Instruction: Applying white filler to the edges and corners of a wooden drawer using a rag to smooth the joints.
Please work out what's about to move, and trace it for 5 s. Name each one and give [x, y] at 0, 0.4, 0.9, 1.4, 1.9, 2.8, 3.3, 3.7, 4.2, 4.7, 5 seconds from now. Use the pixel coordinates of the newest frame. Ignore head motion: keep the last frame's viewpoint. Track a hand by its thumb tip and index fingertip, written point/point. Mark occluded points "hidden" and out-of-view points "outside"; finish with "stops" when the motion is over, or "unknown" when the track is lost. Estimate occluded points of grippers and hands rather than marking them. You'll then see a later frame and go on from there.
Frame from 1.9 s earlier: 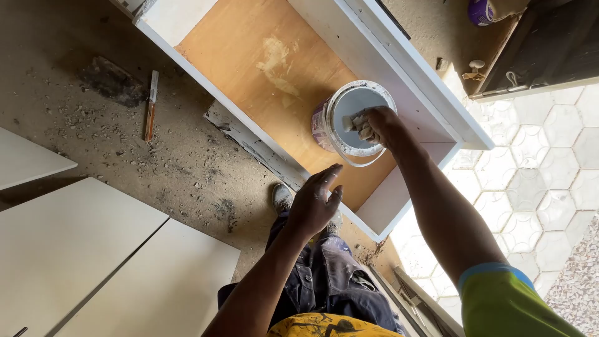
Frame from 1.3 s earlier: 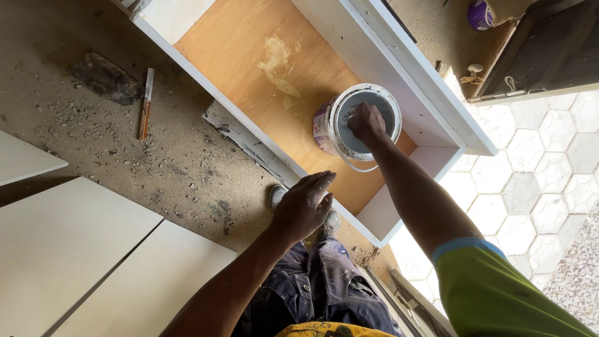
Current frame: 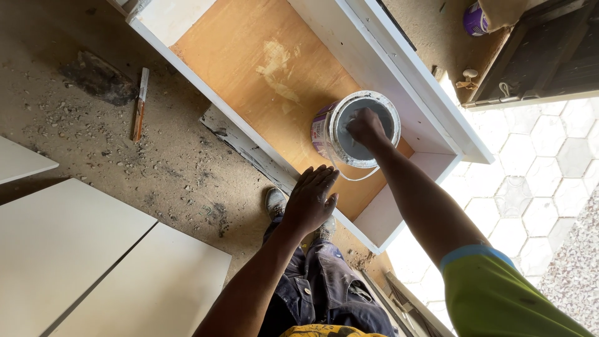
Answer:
white filler-soaked rag: [352, 122] [362, 134] [359, 143] [359, 144] [363, 148] [384, 160] [453, 220] [512, 256] [536, 272] [503, 230] [487, 204]
left hand: [335, 195]/[338, 172] [341, 198]/[338, 174] [340, 199]/[337, 175] [339, 200]/[337, 175] [339, 201]/[338, 176] [344, 197]/[342, 179] [363, 193]/[364, 189] [435, 245]/[427, 252] [511, 299]/[506, 287] [461, 255]/[460, 246] [451, 227]/[448, 214]
right hand: [351, 123]/[349, 121] [367, 128]/[360, 132] [353, 132]/[355, 139] [352, 133]/[356, 137] [365, 137]/[362, 144] [372, 146]/[393, 156] [455, 202]/[443, 204] [519, 250]/[512, 241] [542, 270]/[536, 262] [508, 230]/[502, 223] [491, 204]/[487, 197]

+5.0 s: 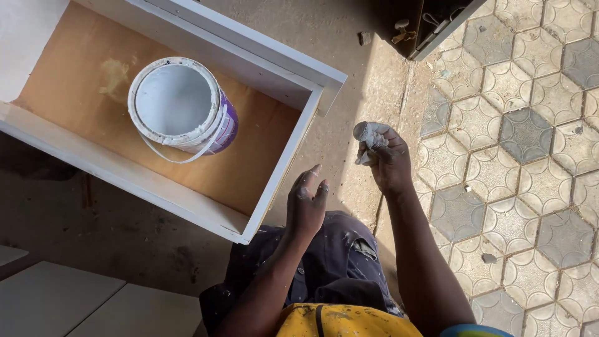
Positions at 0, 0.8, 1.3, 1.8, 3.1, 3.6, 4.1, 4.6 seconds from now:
white filler-soaked rag: [370, 138] [341, 122] [333, 124] [331, 130] [343, 103] [342, 103] [338, 111] [341, 105]
left hand: [324, 182]/[321, 167] [322, 173]/[314, 155] [322, 175]/[315, 158] [321, 172]/[315, 156] [318, 165]/[311, 149] stops
right hand: [371, 135]/[368, 130] [340, 120]/[343, 117] [334, 124]/[334, 122] [329, 129]/[330, 128] [344, 103]/[346, 110] [345, 101]/[344, 107] [338, 112]/[338, 111] [343, 105]/[342, 104]

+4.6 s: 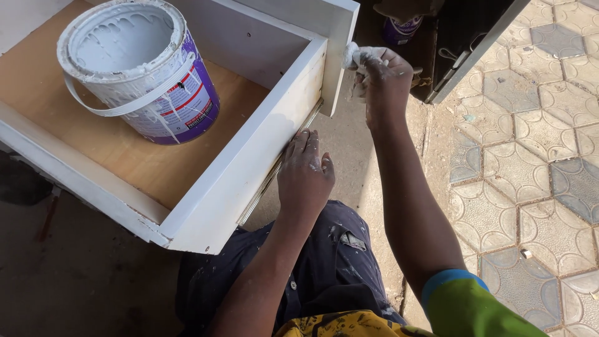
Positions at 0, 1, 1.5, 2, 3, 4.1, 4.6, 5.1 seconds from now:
white filler-soaked rag: [357, 58] [377, 37] [341, 109] [347, 99] [176, 78] [137, 57] [158, 75] [159, 76]
left hand: [325, 159]/[314, 134] [321, 156]/[315, 133] [323, 158]/[313, 136] [326, 176]/[324, 150] [66, 76]/[71, 62] [60, 76]/[63, 56] [39, 61]/[45, 43] [52, 65]/[56, 46]
right hand: [359, 56]/[358, 59] [381, 30]/[377, 33] [339, 112]/[339, 108] [347, 99]/[349, 87] [173, 76]/[178, 75] [134, 55]/[133, 63] [136, 70]/[161, 81] [135, 68]/[160, 81]

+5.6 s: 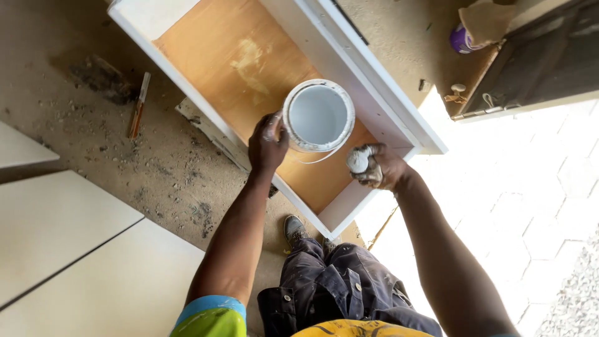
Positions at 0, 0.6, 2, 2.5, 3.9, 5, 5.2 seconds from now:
white filler-soaked rag: [362, 164] [454, 213] [433, 168] [426, 165] [452, 166] [416, 164] [455, 165]
left hand: [281, 129]/[282, 112] [387, 182]/[394, 174] [453, 214]/[456, 207] [493, 221]/[492, 213] [527, 239]/[519, 231] [497, 234]/[495, 223] [518, 237]/[516, 228]
right hand: [358, 155]/[357, 163] [457, 214]/[450, 201] [436, 167]/[433, 166] [429, 163]/[426, 161] [454, 164]/[449, 166] [418, 162]/[414, 161] [457, 164]/[452, 161]

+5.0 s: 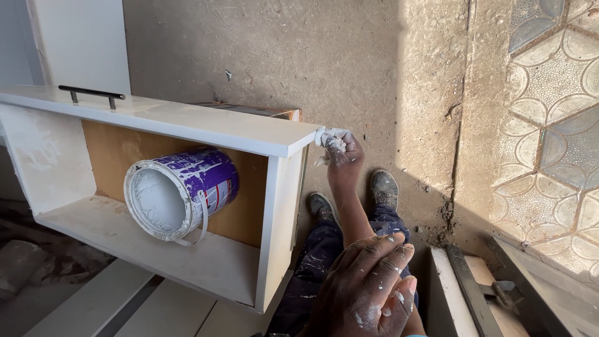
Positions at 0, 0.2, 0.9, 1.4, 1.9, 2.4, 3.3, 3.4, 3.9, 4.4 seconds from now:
white filler-soaked rag: [328, 140] [303, 164] [329, 126] [300, 159] [241, 171] [179, 214] [95, 273] [85, 274] [104, 238] [192, 168]
left hand: [408, 279]/[410, 247] [399, 319]/[404, 285] [321, 278]/[318, 249] [298, 311]/[289, 282] [199, 303]/[199, 276] [149, 298]/[157, 270] [55, 287]/[67, 267] [44, 286]/[55, 269] [49, 275]/[57, 250] [90, 266]/[96, 234]
right hand: [328, 137]/[324, 138] [302, 161]/[297, 159] [330, 120]/[325, 125] [299, 158]/[298, 150] [244, 170]/[242, 170] [235, 159]/[235, 152] [97, 286]/[97, 268] [86, 285]/[87, 271] [98, 241]/[108, 228] [189, 175]/[200, 171]

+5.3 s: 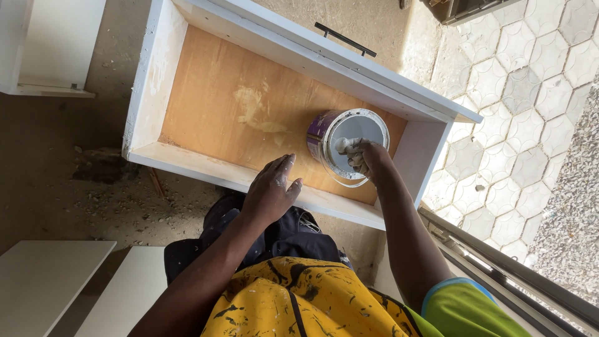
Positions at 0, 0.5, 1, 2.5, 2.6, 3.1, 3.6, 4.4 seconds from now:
white filler-soaked rag: [349, 150] [346, 153] [347, 155] [352, 174] [355, 156] [345, 131] [348, 130] [343, 159]
left hand: [299, 182]/[293, 156] [297, 190]/[291, 165] [299, 199]/[293, 173] [255, 220]/[264, 189] [271, 214]/[279, 183] [284, 179]/[283, 159] [285, 178]/[283, 160] [287, 185]/[288, 164]
right hand: [351, 147]/[350, 147] [347, 142]/[344, 148] [345, 143]/[345, 151] [355, 172]/[355, 170] [355, 154]/[355, 148] [346, 139]/[347, 130] [343, 135]/[343, 134] [347, 154]/[342, 154]

